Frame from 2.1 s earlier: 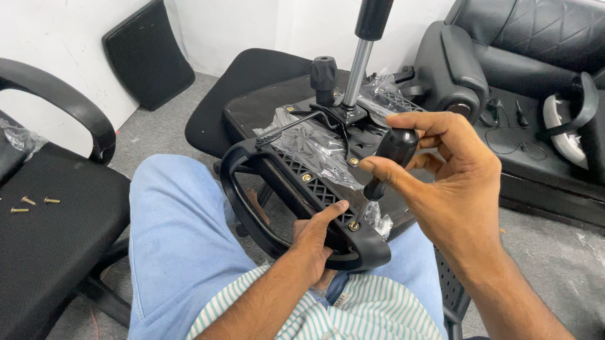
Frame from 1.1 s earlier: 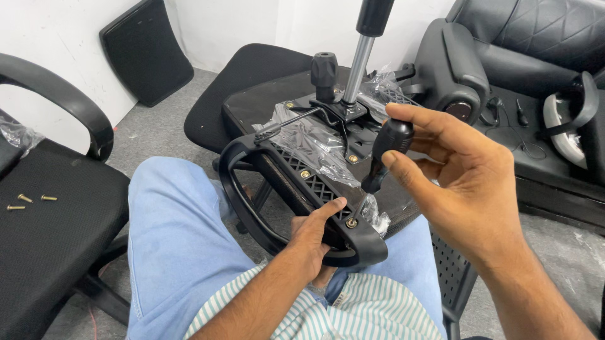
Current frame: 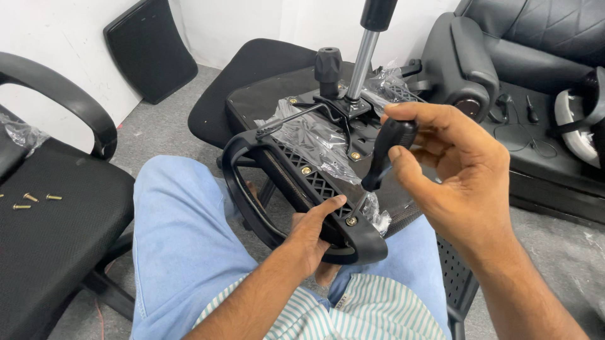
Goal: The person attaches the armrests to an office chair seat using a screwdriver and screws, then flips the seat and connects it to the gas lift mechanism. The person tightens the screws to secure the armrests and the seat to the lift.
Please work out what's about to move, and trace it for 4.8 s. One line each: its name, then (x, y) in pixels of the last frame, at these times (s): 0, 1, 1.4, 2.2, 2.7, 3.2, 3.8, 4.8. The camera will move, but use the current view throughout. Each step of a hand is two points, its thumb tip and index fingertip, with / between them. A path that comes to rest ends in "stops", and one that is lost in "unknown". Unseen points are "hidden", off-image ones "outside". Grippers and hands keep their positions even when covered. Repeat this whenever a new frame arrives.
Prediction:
black-handled screwdriver: (385, 157) (385, 158) (396, 152) (392, 165) (387, 167) (385, 158) (388, 154) (391, 153)
left hand: (340, 200)/(330, 207) (325, 181)/(327, 192) stops
right hand: (391, 153)/(393, 111) (390, 162)/(394, 115) (395, 158)/(411, 108) (409, 176)/(402, 133) (390, 178)/(393, 140) (395, 161)/(395, 114) (394, 160)/(399, 115) (383, 158)/(404, 114)

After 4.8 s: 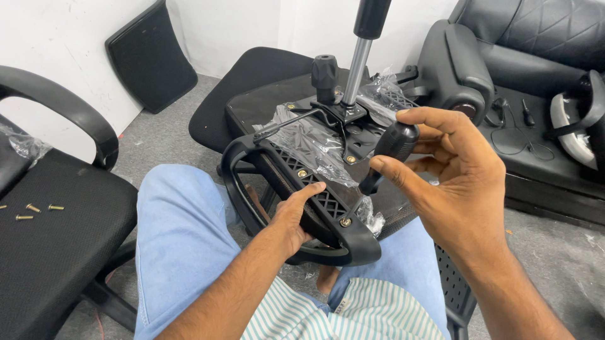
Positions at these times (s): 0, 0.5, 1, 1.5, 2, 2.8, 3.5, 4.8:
black-handled screwdriver: (385, 159) (388, 158) (378, 157) (374, 161) (374, 165) (382, 167) stops
left hand: (321, 186)/(323, 198) (320, 185)/(322, 197) (321, 186)/(325, 197) (321, 185)/(323, 197) (321, 185)/(322, 196) (320, 185)/(321, 195) (321, 186)/(321, 197) (336, 202)/(329, 210)
right hand: (377, 163)/(397, 121) (380, 163)/(402, 120) (375, 163)/(384, 118) (380, 171)/(383, 125) (374, 172)/(382, 128) (370, 171)/(391, 130) (373, 174)/(389, 129) (389, 175)/(392, 123)

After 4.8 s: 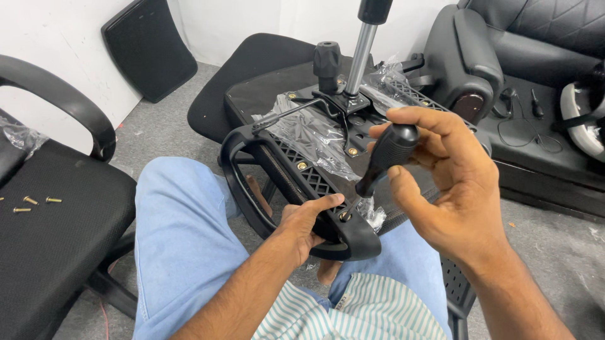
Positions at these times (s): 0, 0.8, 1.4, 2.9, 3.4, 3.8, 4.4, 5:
black-handled screwdriver: (383, 160) (397, 152) (395, 153) (389, 151) (388, 149) (388, 152) (391, 152) (384, 153)
right hand: (393, 171)/(397, 116) (390, 152)/(424, 108) (386, 152)/(421, 112) (399, 157)/(402, 105) (390, 154)/(405, 101) (378, 154)/(400, 106) (382, 152)/(403, 104) (391, 151)/(401, 111)

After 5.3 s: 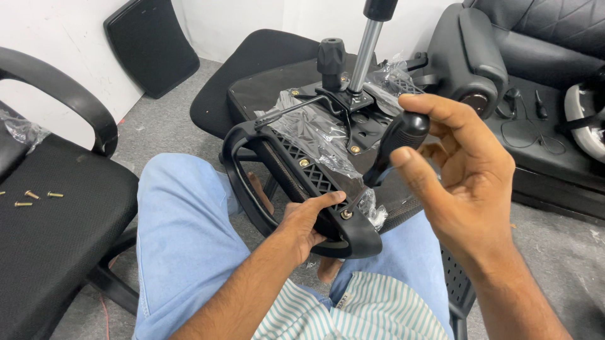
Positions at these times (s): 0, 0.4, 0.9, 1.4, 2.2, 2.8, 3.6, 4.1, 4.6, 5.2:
right hand: (396, 155)/(409, 106) (409, 156)/(415, 111) (399, 151)/(409, 108) (396, 153)/(410, 107) (393, 159)/(408, 115) (388, 158)/(414, 113) (414, 149)/(423, 104) (419, 151)/(422, 110) (416, 155)/(427, 109) (417, 155)/(422, 111)

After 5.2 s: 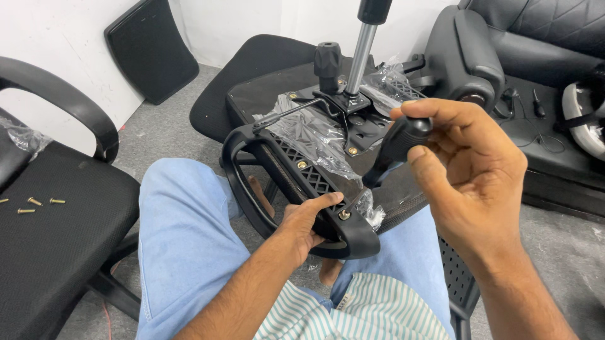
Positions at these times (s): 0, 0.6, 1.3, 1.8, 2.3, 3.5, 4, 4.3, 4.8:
right hand: (410, 155)/(414, 112) (403, 152)/(411, 110) (398, 146)/(410, 104) (391, 148)/(408, 108) (388, 155)/(409, 105) (399, 148)/(412, 97) (402, 146)/(415, 97) (382, 150)/(404, 100) (388, 148)/(408, 98)

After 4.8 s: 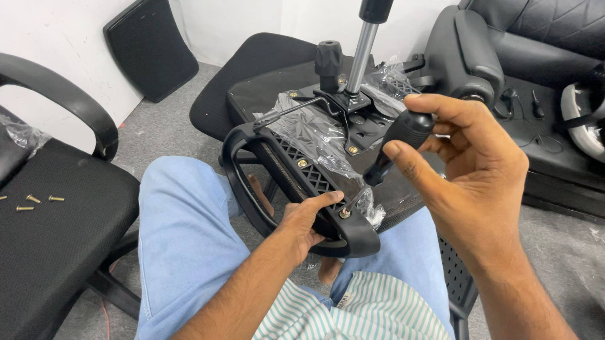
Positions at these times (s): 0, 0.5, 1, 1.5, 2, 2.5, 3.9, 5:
black-handled screwdriver: (393, 149) (390, 144) (421, 154) (359, 204) (360, 198) (354, 208) (356, 202) (353, 208)
right hand: (390, 146)/(411, 96) (393, 147)/(411, 94) (420, 142)/(406, 113) (345, 214)/(358, 212) (339, 213)/(357, 205) (344, 219)/(341, 204) (342, 213)/(354, 207) (341, 221)/(341, 203)

